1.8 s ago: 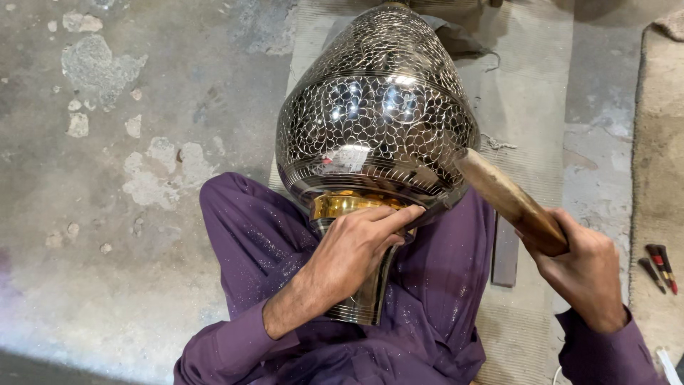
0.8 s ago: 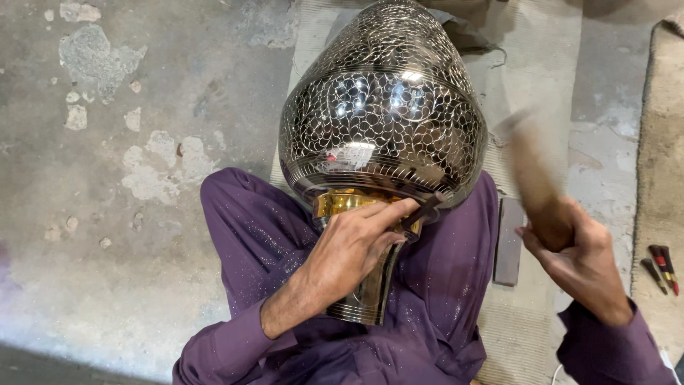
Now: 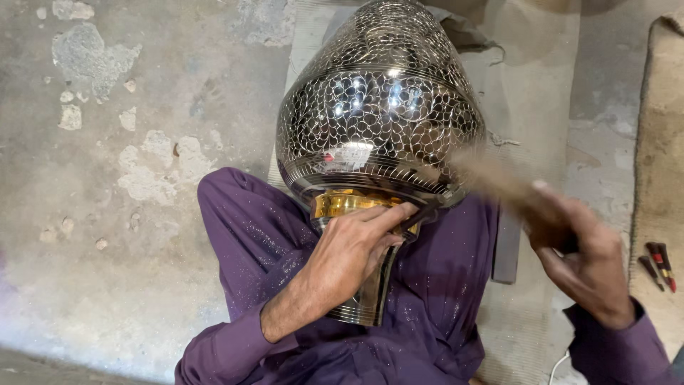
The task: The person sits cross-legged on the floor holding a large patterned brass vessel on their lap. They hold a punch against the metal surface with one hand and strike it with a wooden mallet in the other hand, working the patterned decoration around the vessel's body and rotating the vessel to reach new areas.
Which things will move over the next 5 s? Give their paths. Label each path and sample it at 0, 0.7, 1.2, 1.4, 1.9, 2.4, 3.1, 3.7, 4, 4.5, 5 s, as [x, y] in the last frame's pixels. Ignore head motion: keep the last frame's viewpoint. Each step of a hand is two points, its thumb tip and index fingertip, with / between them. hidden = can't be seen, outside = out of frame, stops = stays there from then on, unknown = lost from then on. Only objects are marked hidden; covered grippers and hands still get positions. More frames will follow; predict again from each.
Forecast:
wooden stick mallet: [517, 200] [502, 213] [510, 197] [501, 197] [565, 174] [573, 164] [508, 195] [526, 200] [550, 188] [542, 185] [510, 194]
right hand: [528, 236]/[535, 192] [540, 241]/[543, 201] [529, 239]/[542, 190] [530, 241]/[533, 194] [534, 240]/[543, 190] [537, 237]/[541, 185] [546, 232]/[540, 180] [560, 227]/[568, 184] [546, 226]/[561, 189] [545, 222]/[560, 186] [561, 231]/[545, 176]

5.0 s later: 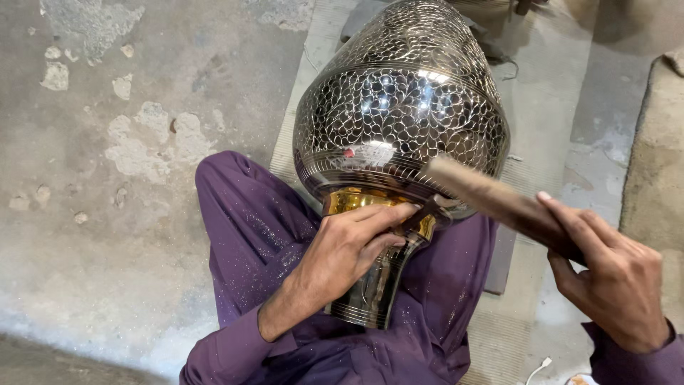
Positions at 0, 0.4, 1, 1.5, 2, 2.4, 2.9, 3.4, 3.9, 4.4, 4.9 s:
wooden stick mallet: [509, 209] [588, 193] [582, 208] [583, 208] [530, 197] [640, 171] [601, 184] [561, 184] [544, 190] [538, 202] [522, 193]
left hand: [403, 243]/[416, 205] [406, 246]/[429, 212] [408, 242]/[416, 205] [406, 242]/[412, 203] [406, 240]/[414, 202] [402, 241]/[420, 204] [405, 239]/[413, 199] [406, 244]/[410, 202] [403, 239]/[406, 197] [403, 243]/[417, 207] [402, 244]/[405, 200]
right hand: [552, 248]/[545, 195] [560, 235]/[586, 204] [553, 243]/[559, 202] [563, 245]/[563, 197] [580, 240]/[565, 182] [592, 228]/[616, 181] [580, 219]/[601, 172] [581, 226]/[590, 171] [595, 230]/[574, 168] [609, 219]/[601, 174] [602, 216]/[571, 165]

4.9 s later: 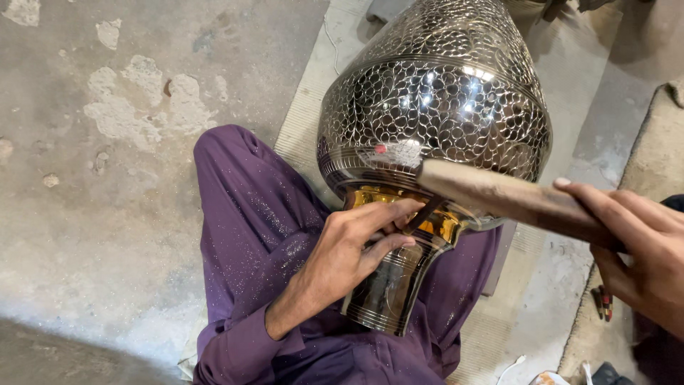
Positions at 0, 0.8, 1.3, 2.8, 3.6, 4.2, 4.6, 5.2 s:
large patterned brass vessel: [433, 135] [433, 135] [433, 135] [433, 135] [426, 143] [416, 136] [426, 131] [426, 131]
wooden stick mallet: [524, 202] [553, 187] [540, 191] [581, 193] [529, 162] [495, 212] [521, 268] [508, 214]
dark metal punch: [424, 214] [423, 214] [426, 218] [280, 120] [299, 76] [281, 49] [301, 157] [421, 195]
left hand: [410, 244]/[419, 199] [408, 241]/[415, 200] [408, 240]/[421, 206] [267, 77]/[292, 102] [294, 42]/[314, 76] [274, 28]/[309, 51] [319, 171]/[320, 149] [414, 224]/[431, 177]
right hand: [595, 232]/[576, 181] [615, 236]/[600, 172] [606, 229]/[605, 178] [539, 237]/[544, 189] [494, 190]/[476, 174] [477, 200]/[480, 194] [434, 249]/[449, 246] [458, 251]/[468, 233]

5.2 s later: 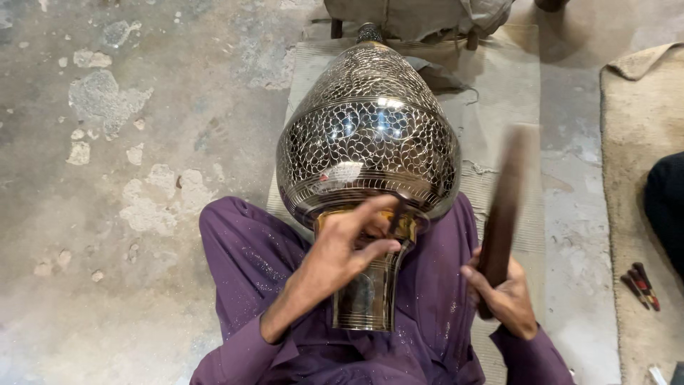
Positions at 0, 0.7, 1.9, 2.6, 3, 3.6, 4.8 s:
wooden stick mallet: [503, 219] [483, 212] [480, 219] [486, 229] [513, 220] [549, 212] [507, 219]
dark metal punch: [395, 217] [423, 231] [417, 227] [416, 230] [428, 233] [425, 230] [417, 226]
left hand: [397, 245]/[399, 199] [403, 253]/[421, 218] [398, 249]/[412, 218] [401, 256]/[411, 220] [402, 258]/[424, 225] [394, 252]/[416, 219] [403, 255]/[409, 216]
right hand: [466, 268]/[473, 248] [477, 259]/[497, 219] [511, 244]/[512, 205] [519, 261]/[519, 220] [534, 254]/[536, 204] [525, 249]/[535, 212] [545, 251]/[531, 202]

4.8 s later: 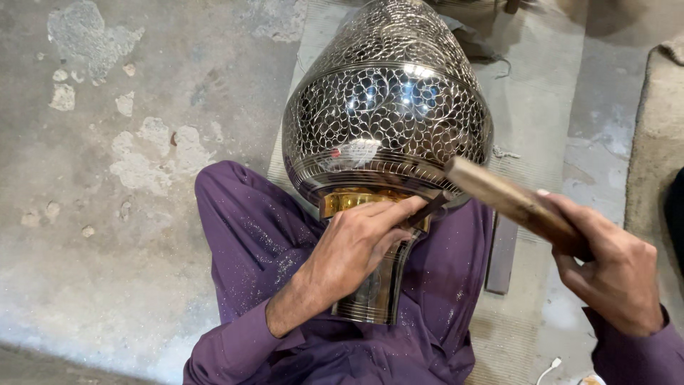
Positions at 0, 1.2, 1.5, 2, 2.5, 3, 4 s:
wooden stick mallet: [520, 207] [585, 171] [593, 151] [537, 189] [522, 198] [514, 190] [531, 170]
right hand: [555, 244]/[550, 193] [550, 226]/[566, 186] [553, 229]/[555, 180] [561, 229]/[569, 170] [573, 225]/[574, 180] [570, 222]/[562, 172] [573, 217]/[580, 157]

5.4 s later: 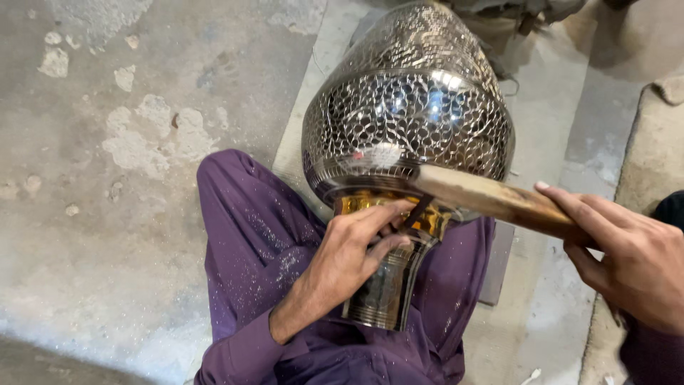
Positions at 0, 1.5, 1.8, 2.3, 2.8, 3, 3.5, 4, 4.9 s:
wooden stick mallet: [511, 205] [528, 189] [576, 185] [523, 196] [623, 159] [594, 177] [583, 168] [549, 173] [609, 169]
left hand: [409, 241]/[412, 201] [408, 242]/[411, 201] [406, 242]/[409, 201] [406, 241]/[410, 201] [405, 241]/[418, 206] [400, 239]/[408, 204] [402, 242]/[403, 201] [401, 244]/[401, 203] [395, 238]/[401, 203]
right hand: [569, 239]/[569, 188] [571, 223]/[568, 173] [568, 214]/[574, 168] [589, 230]/[563, 173] [584, 218]/[581, 176] [580, 218]/[583, 179] [574, 201]/[574, 151] [571, 209]/[575, 156] [590, 210]/[575, 174]

